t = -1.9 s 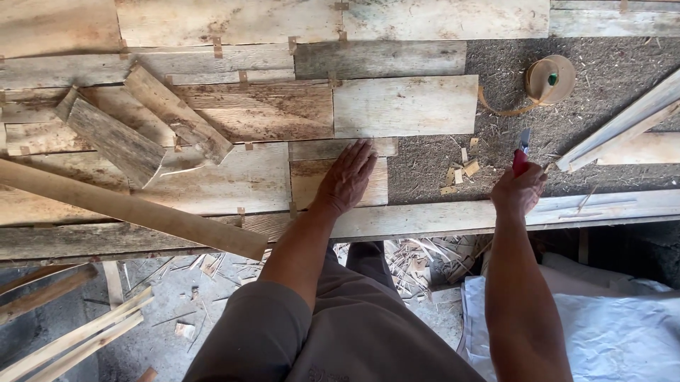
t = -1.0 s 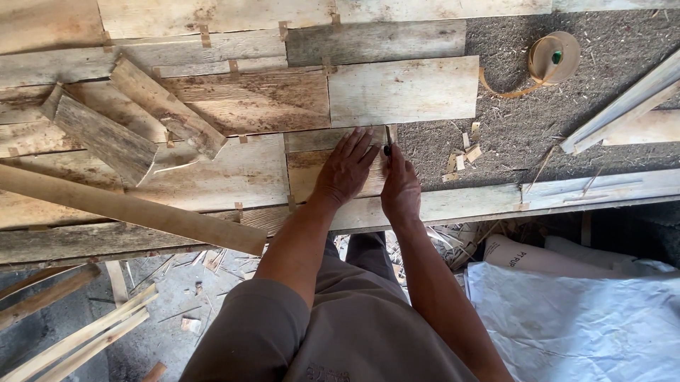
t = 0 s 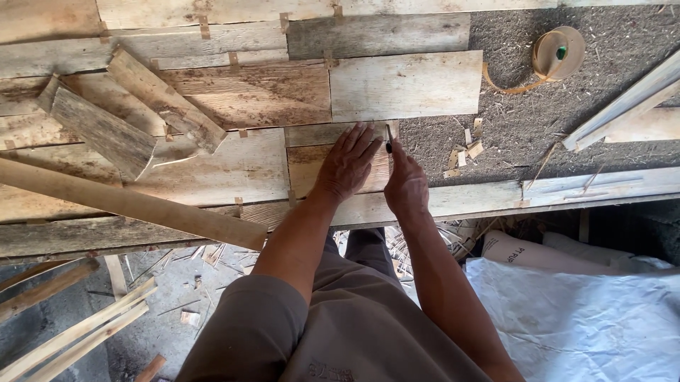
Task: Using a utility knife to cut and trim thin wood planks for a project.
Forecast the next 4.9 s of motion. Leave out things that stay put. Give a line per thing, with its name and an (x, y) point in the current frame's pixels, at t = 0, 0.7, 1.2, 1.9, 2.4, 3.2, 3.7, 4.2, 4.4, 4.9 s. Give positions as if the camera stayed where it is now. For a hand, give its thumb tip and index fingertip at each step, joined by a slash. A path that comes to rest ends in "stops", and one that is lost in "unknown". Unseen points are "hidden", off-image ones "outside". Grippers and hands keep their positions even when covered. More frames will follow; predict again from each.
red utility knife: (390, 144) (390, 159) (390, 145) (389, 141) (389, 154) (391, 143) (389, 142) (390, 153) (391, 161) (390, 142)
right hand: (396, 166)/(392, 139) (396, 184)/(394, 156) (396, 165)/(395, 143) (397, 162)/(395, 137) (399, 171)/(390, 152) (396, 159)/(395, 140) (393, 159)/(391, 137) (400, 169)/(392, 148) (400, 180)/(393, 157) (394, 158)/(392, 141)

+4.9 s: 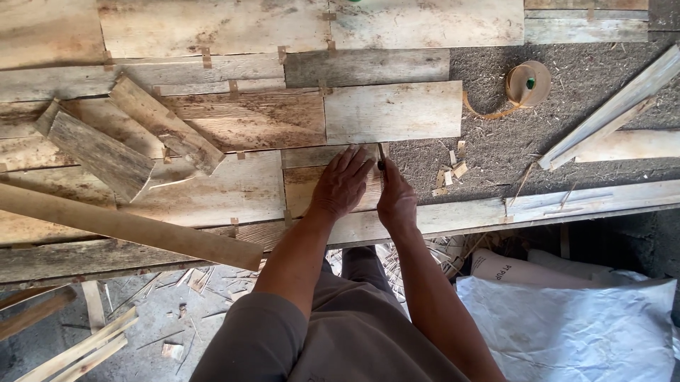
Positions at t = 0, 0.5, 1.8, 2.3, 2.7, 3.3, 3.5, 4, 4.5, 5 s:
red utility knife: (381, 161) (380, 162) (386, 140) (382, 139) (375, 135) (354, 133) (407, 125) (558, 165) (398, 174) (379, 162)
right hand: (386, 176)/(384, 160) (385, 179)/(384, 158) (372, 151)/(389, 146) (373, 149)/(381, 152) (366, 140)/(372, 139) (357, 136)/(366, 139) (396, 133)/(400, 132) (526, 158)/(573, 164) (400, 186)/(407, 169) (376, 175)/(384, 157)

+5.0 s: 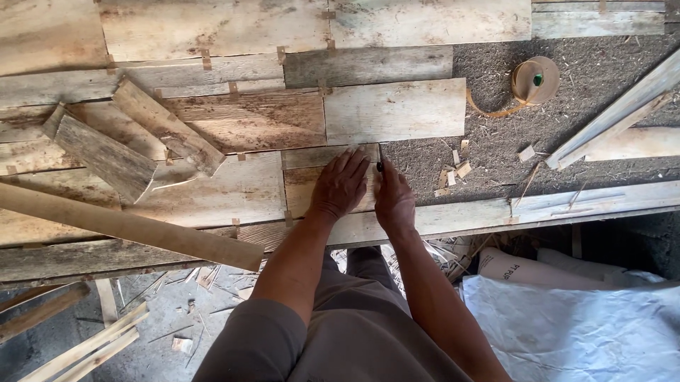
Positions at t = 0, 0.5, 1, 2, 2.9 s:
red utility knife: (380, 163) (379, 163) (381, 173) (379, 138) (466, 143)
right hand: (377, 177)/(385, 158) (376, 176)/(382, 157) (387, 188)/(384, 168) (381, 140)/(385, 142) (456, 149)/(473, 146)

